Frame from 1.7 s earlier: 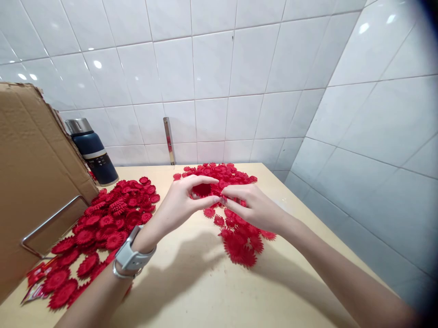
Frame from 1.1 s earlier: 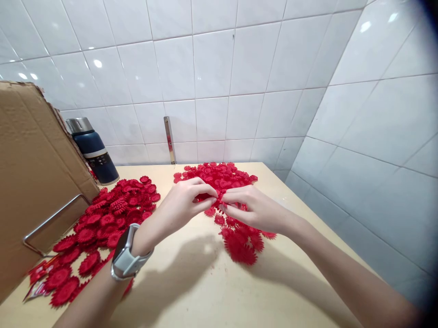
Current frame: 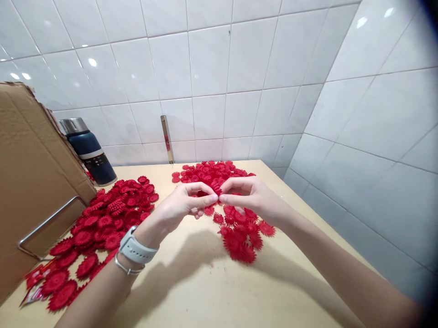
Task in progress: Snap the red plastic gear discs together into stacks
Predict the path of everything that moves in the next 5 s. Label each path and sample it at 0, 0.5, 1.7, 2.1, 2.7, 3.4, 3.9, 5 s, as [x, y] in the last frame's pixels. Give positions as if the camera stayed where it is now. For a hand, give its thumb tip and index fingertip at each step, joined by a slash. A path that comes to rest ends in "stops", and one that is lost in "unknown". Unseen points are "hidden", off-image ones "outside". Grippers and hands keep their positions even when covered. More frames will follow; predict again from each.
red spiky gear disc stack: [216, 189] [183, 188] [194, 190] [202, 190] [215, 191] [225, 183] [222, 191] [207, 189]
left hand: [220, 198]/[215, 203] [194, 191]/[192, 198] [201, 195]/[205, 192] [209, 198]/[213, 180] [220, 195]/[224, 185] [224, 191]/[224, 202] [217, 194]/[221, 209] [201, 199]/[193, 207]
right hand: [220, 199]/[221, 203] [235, 192]/[242, 196] unknown

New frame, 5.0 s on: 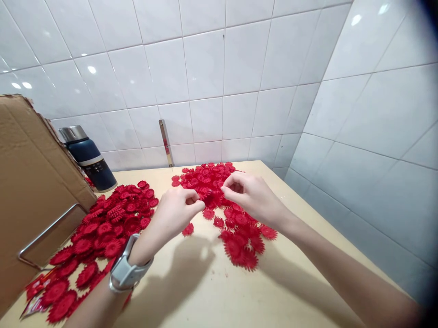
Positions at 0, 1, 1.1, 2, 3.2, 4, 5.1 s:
red spiky gear disc stack: [205, 194] [199, 202] [203, 195] [220, 205] [223, 193] [232, 195] [225, 197]
left hand: [199, 205]/[191, 213] [191, 211]/[181, 222] [194, 205]/[186, 216] [217, 207]/[214, 227] [228, 204]/[226, 214] [228, 206]/[228, 217] [214, 195]/[218, 207]
right hand: [226, 190]/[227, 199] [224, 182]/[228, 187] [224, 177]/[225, 181] [221, 207]/[222, 213] [230, 190]/[226, 192] [231, 184]/[227, 178] [228, 186]/[224, 181]

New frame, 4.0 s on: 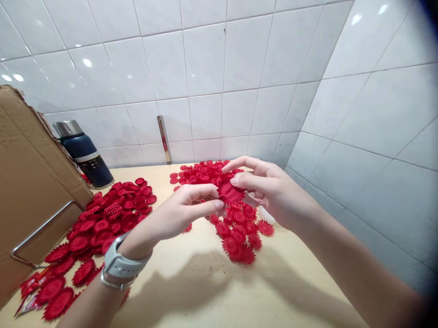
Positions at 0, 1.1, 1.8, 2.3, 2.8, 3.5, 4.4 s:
red spiky gear disc stack: [231, 192] [224, 194] [220, 192] [219, 194] [222, 191] [223, 185] [225, 187]
left hand: [228, 203]/[227, 214] [214, 191]/[218, 204] [206, 182]/[211, 192] [209, 193]/[203, 209] [216, 191]/[212, 206] [223, 193]/[219, 211] [228, 197]/[222, 215]
right hand: [231, 181]/[226, 175] [228, 183]/[224, 178] [221, 183]/[219, 180] [222, 183]/[219, 178] [219, 188]/[216, 180] [226, 189]/[228, 182] [228, 192]/[232, 185]

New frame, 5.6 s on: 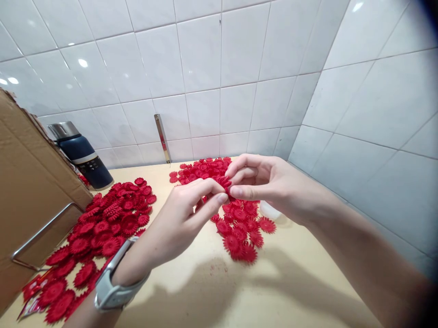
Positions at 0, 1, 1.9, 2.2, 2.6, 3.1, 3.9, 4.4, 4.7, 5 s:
red spiky gear disc stack: [222, 185] [222, 185] [216, 177] [218, 176] [219, 178] [216, 184] [217, 191] [227, 199] [233, 210] [219, 191]
left hand: [226, 197]/[223, 213] [226, 196]/[225, 212] [217, 192]/[217, 203] [217, 191]/[215, 202] [221, 192]/[217, 204] [209, 194]/[203, 206] [208, 204]/[199, 214] [210, 208]/[201, 220] [218, 221]/[209, 232] [209, 202]/[208, 218]
right hand: [228, 192]/[231, 182] [228, 193]/[229, 183] [223, 188]/[225, 179] [225, 189]/[231, 176] [226, 190]/[237, 178] [227, 189]/[231, 185] [228, 187]/[232, 183] [235, 178]/[232, 177] [238, 165]/[240, 165] [236, 169]/[237, 164]

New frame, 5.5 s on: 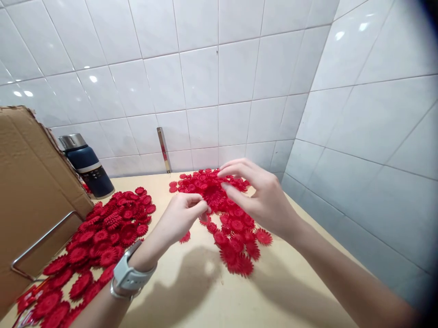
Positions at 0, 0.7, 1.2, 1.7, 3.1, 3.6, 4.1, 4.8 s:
left hand: [206, 207]/[207, 222] [213, 199]/[213, 218] [216, 201]/[215, 222] [219, 206]/[221, 219] [218, 208]/[222, 219] [215, 206]/[220, 214] [214, 207]/[220, 215] [214, 205]/[217, 217]
right hand: [227, 186]/[218, 185] [219, 200]/[220, 204] [220, 204]/[223, 200] [220, 202]/[226, 202] [221, 207]/[232, 205] [221, 204]/[230, 202] stops

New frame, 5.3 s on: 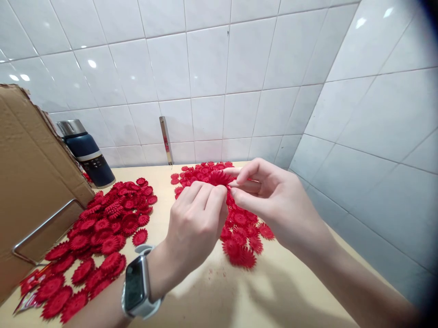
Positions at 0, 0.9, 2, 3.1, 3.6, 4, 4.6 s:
red spiky gear disc stack: [220, 179] [220, 184] [225, 194] [227, 200] [224, 194] [226, 201] [219, 192]
left hand: [223, 197]/[225, 201] [227, 196]/[224, 207] [217, 210]/[216, 224] [231, 208]/[226, 222] [217, 202]/[212, 216] [221, 211]/[218, 227] [217, 212]/[220, 230]
right hand: [232, 196]/[242, 190] [230, 200]/[234, 203] [242, 190]/[244, 196] [234, 204]/[238, 214] [236, 186]/[234, 195] [233, 186]/[228, 195] [222, 161]/[218, 167]

